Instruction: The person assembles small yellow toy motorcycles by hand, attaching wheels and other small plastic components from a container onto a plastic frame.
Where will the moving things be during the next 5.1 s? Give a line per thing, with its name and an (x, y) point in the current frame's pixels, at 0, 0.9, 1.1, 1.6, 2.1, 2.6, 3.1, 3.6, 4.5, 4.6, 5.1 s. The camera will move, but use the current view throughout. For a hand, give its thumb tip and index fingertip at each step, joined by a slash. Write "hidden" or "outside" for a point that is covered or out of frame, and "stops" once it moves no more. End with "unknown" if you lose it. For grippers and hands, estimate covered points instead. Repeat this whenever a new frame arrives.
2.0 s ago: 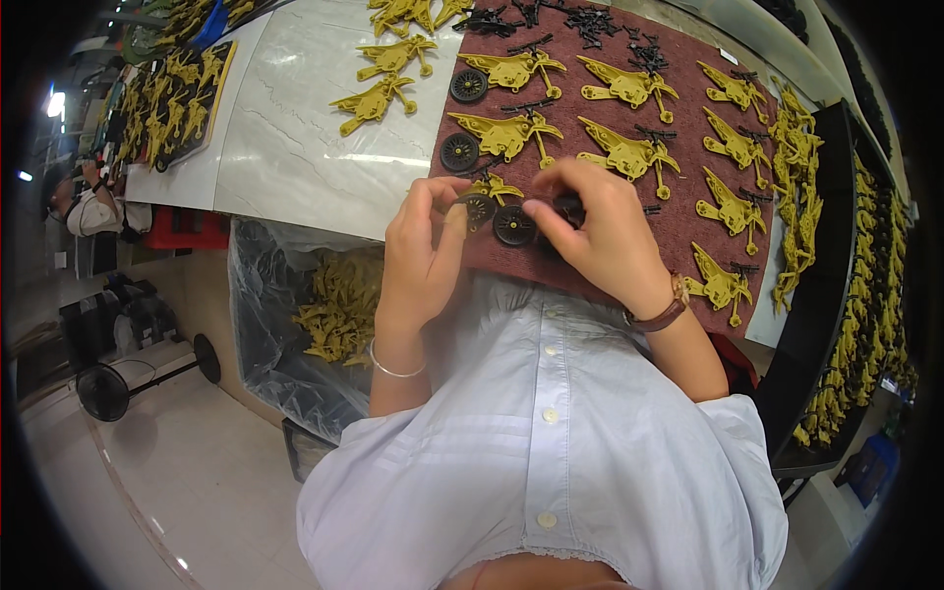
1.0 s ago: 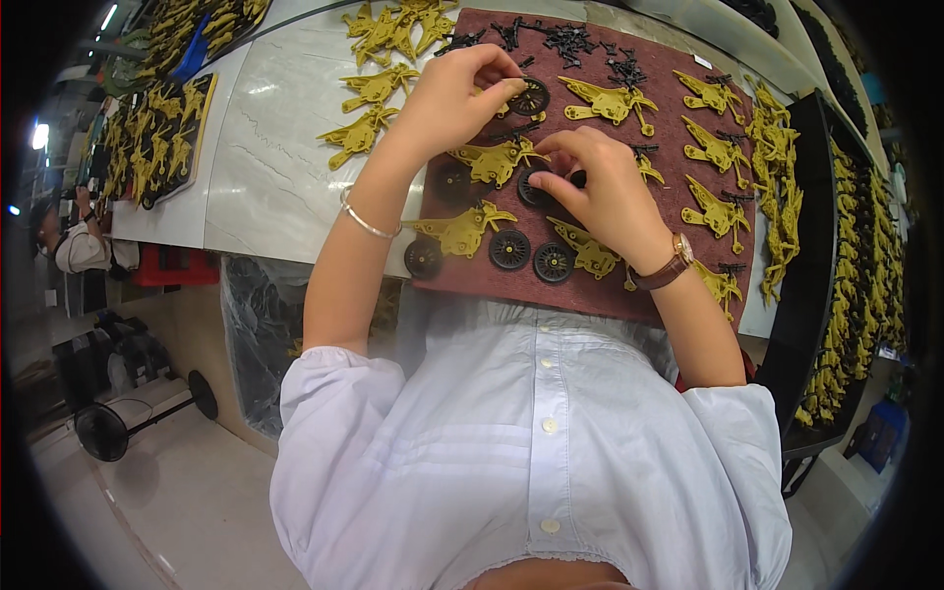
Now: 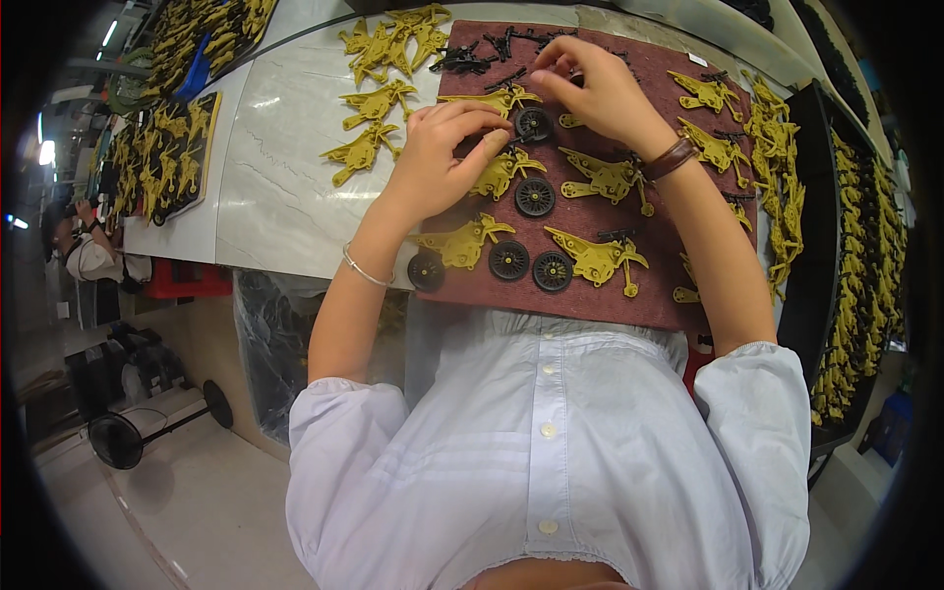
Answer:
left hand: (497, 139)/(499, 128) (532, 141)/(540, 116) (557, 132)/(559, 103) (576, 138)/(583, 101) (574, 134)/(578, 96) (513, 92)/(525, 56) (339, 216)/(333, 201) (348, 222)/(344, 210) (379, 201)/(374, 182) (402, 179)/(395, 155) (540, 145)/(589, 125)
right hand: (536, 84)/(540, 72) (563, 110)/(561, 93) (599, 92)/(591, 76) (630, 124)/(635, 95) (638, 118)/(645, 98) (671, 13)/(677, 13) (739, 49)/(748, 15) (747, 63)/(748, 49) outside outside (578, 227)/(577, 190)

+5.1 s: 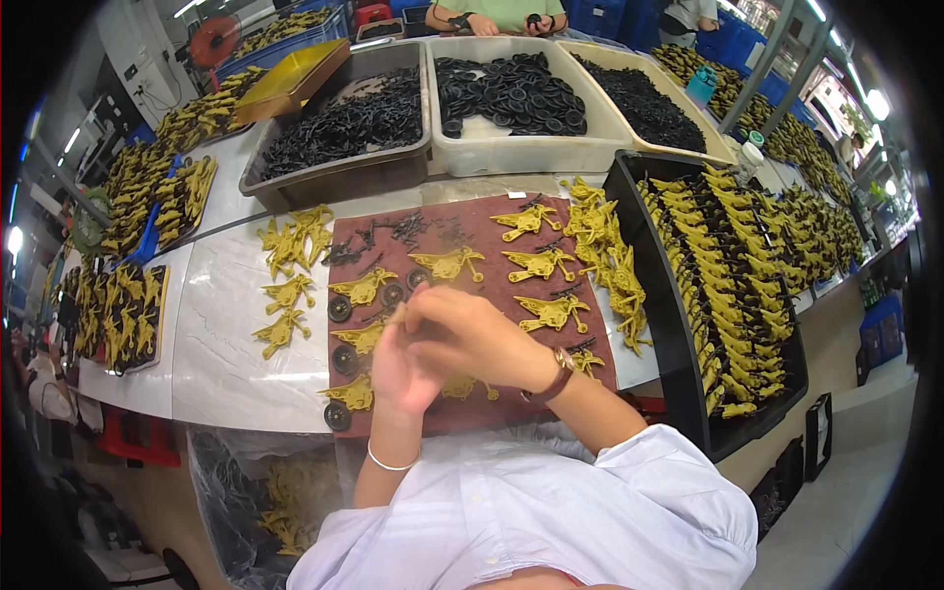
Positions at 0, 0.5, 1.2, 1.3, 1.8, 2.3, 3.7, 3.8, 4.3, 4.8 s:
black toy wheel: hidden (445, 323) (494, 272) (485, 270) (486, 267) (479, 271) stops
black toy wheel: hidden hidden (355, 352) (357, 353) (372, 354) (422, 346) (439, 342) (439, 342) (433, 344) hidden
black toy wheel: hidden hidden hidden hidden hidden (398, 367) (379, 354) (382, 356) (382, 368) (447, 334)
left hand: (395, 309)/(423, 285) (424, 329)/(440, 307) (336, 361)/(338, 343) (336, 362)/(338, 344) (352, 361)/(356, 338) (402, 360)/(399, 341) (377, 356)/(369, 336) (379, 359)/(371, 339) (374, 370)/(366, 352) (430, 345)/(423, 325)
right hand: (420, 357)/(411, 333) (468, 332)/(467, 310) (498, 272)/(493, 256) (490, 267)/(483, 252) (488, 255)/(474, 248) (428, 349)/(417, 335) (488, 324)/(493, 318) (467, 328)/(468, 318) (433, 338)/(435, 324) (458, 329)/(452, 318)

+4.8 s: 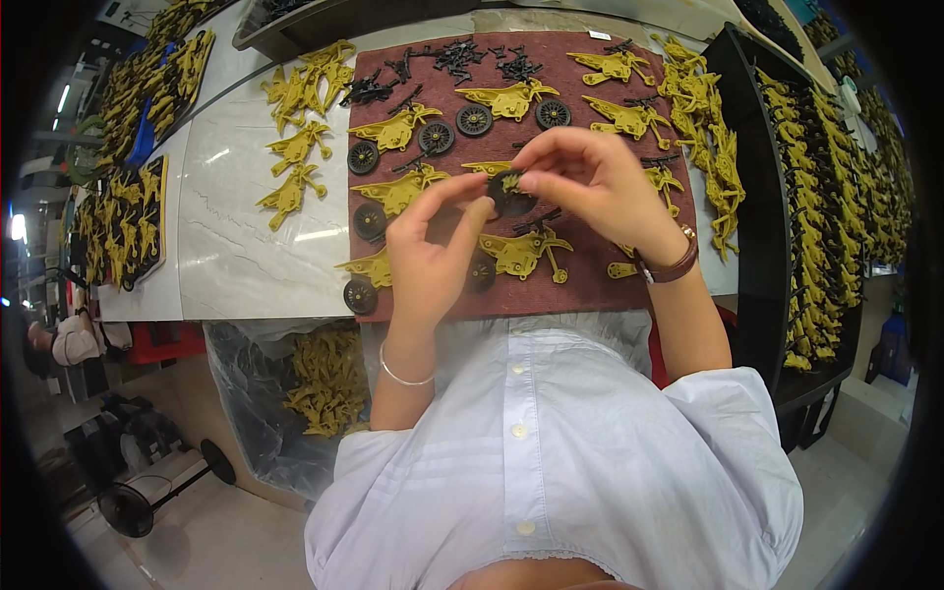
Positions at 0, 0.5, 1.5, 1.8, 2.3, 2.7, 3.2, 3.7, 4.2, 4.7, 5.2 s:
black toy wheel: (510, 192) (569, 190) (575, 186) stops
black toy wheel: hidden hidden (524, 174) (560, 270) stops
black toy wheel: hidden hidden hidden (479, 175) (553, 209) (682, 260) (678, 285) stops
black toy wheel: hidden hidden hidden (484, 200) (550, 251) (611, 269) (622, 270) (619, 270) stops
left hand: (485, 206)/(477, 178) (511, 204)/(502, 174) (512, 115)/(533, 119) (448, 147)/(480, 130) (560, 227)/(557, 142) (608, 282)/(658, 194) (607, 267)/(651, 245) (608, 257)/(647, 239) (607, 258)/(644, 240) (580, 227)/(595, 193) (352, 276)/(351, 261)
right hand: (527, 187)/(518, 171) (571, 172)/(565, 164) (537, 187)/(541, 156) (574, 263)/(566, 242) (616, 221)/(609, 197) (686, 255)/(691, 234) (677, 282)/(684, 266) (683, 266)/(693, 256) (682, 255)/(690, 247) (681, 1)/outside outside

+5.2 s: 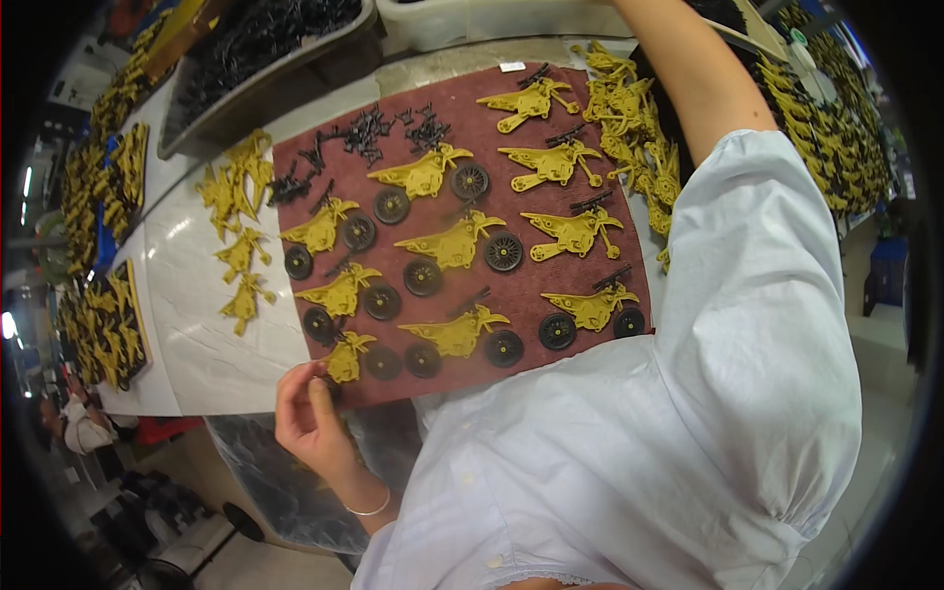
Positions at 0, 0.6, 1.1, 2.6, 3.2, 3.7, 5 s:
black toy wheel: hidden hidden hidden (530, 154) (498, 120) (503, 124) (507, 127)
black toy wheel: hidden hidden hidden (511, 99) (628, 170) (584, 181) hidden
left hand: (314, 381)/(310, 367) (323, 366)/(320, 354) (324, 366)/(321, 356) (512, 159)/(505, 128) (493, 117)/(490, 106) (503, 116)/(496, 96) (548, 222)/(547, 208)
right hand: outside (546, 7)/outside (515, 8)/outside (538, 107)/(553, 98) (653, 173)/(670, 174) (602, 185)/(622, 184) (613, 221)/(612, 190)

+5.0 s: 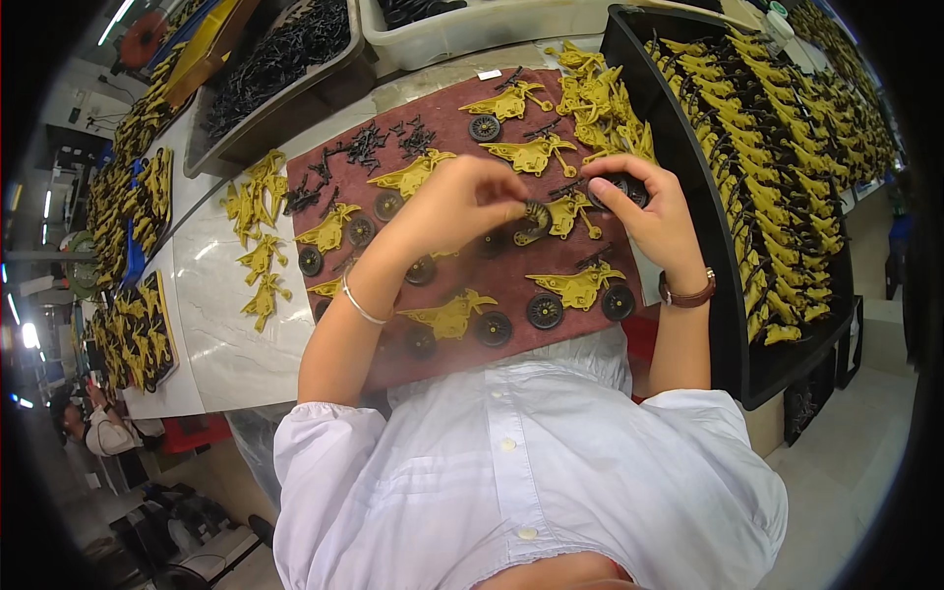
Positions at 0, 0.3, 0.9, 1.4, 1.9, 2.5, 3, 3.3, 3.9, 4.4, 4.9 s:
black toy wheel: (533, 220) (521, 236) hidden hidden hidden (523, 239) stops
black toy wheel: (606, 190) (593, 221) (600, 231) stops
black toy wheel: (631, 189) (619, 210) (621, 216) (615, 214) (611, 152) (571, 165) stops
black toy wheel: hidden hidden hidden hidden hidden hidden hidden hidden outside outside (545, 107)
left hand: (523, 207)/(524, 195) (510, 231)/(515, 220) (553, 239)/(553, 210) (553, 236)/(550, 212) (554, 235)/(550, 213) (532, 178)/(523, 161) (533, 167)/(524, 160) (531, 176)/(524, 156) (435, 6)/outside outside (536, 100)/(535, 98)
right hand: (586, 200)/(582, 172) (590, 227)/(588, 193) (596, 235)/(595, 216) (592, 236)/(593, 214) (590, 156)/(590, 142) (564, 159)/(562, 147) (575, 152)/(568, 141) (577, 147)/(573, 132) (600, 181)/(595, 168) (633, 216)/(630, 200) (632, 227)/(630, 211)

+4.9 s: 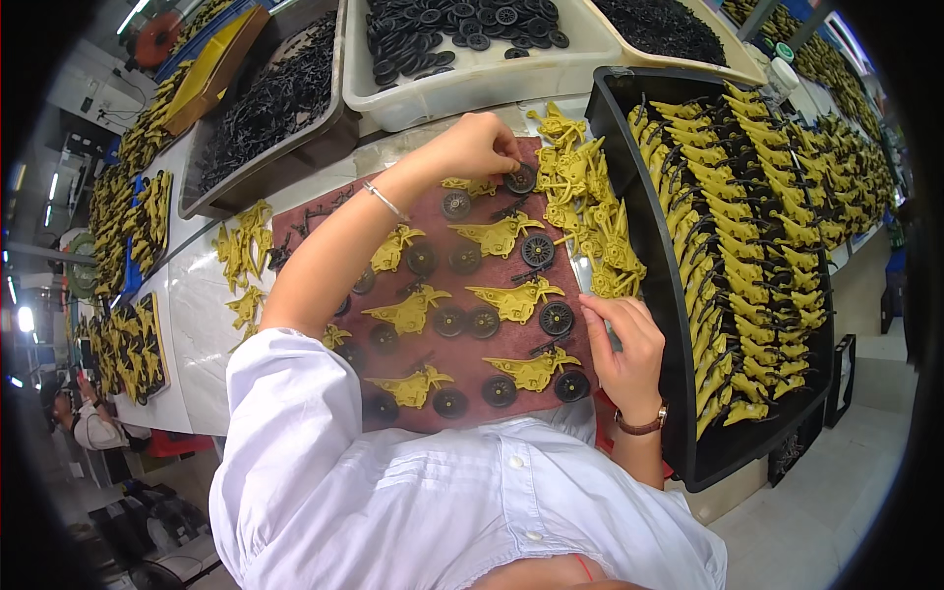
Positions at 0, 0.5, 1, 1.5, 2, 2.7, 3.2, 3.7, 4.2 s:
bunch of small black plastic parts: (342, 209) (342, 209) (342, 209) (342, 209) (347, 201) (361, 179) (389, 140) hidden hidden
left hand: (511, 170)/(512, 167) (486, 190)/(476, 152) (473, 182)/(469, 143) (336, 174)/(325, 154) (255, 324)/(251, 311) (259, 365)/(256, 356) (318, 239)/(314, 225) (358, 227)/(352, 217) (364, 218)/(361, 205)
right hand: (589, 317)/(587, 303) (586, 318)/(584, 304) (584, 320)/(582, 308) (470, 270)/(465, 251) (358, 231)/(342, 191) (346, 177)/(343, 173) (371, 115)/(370, 136) (393, 193)/(426, 169) (401, 206)/(417, 184)

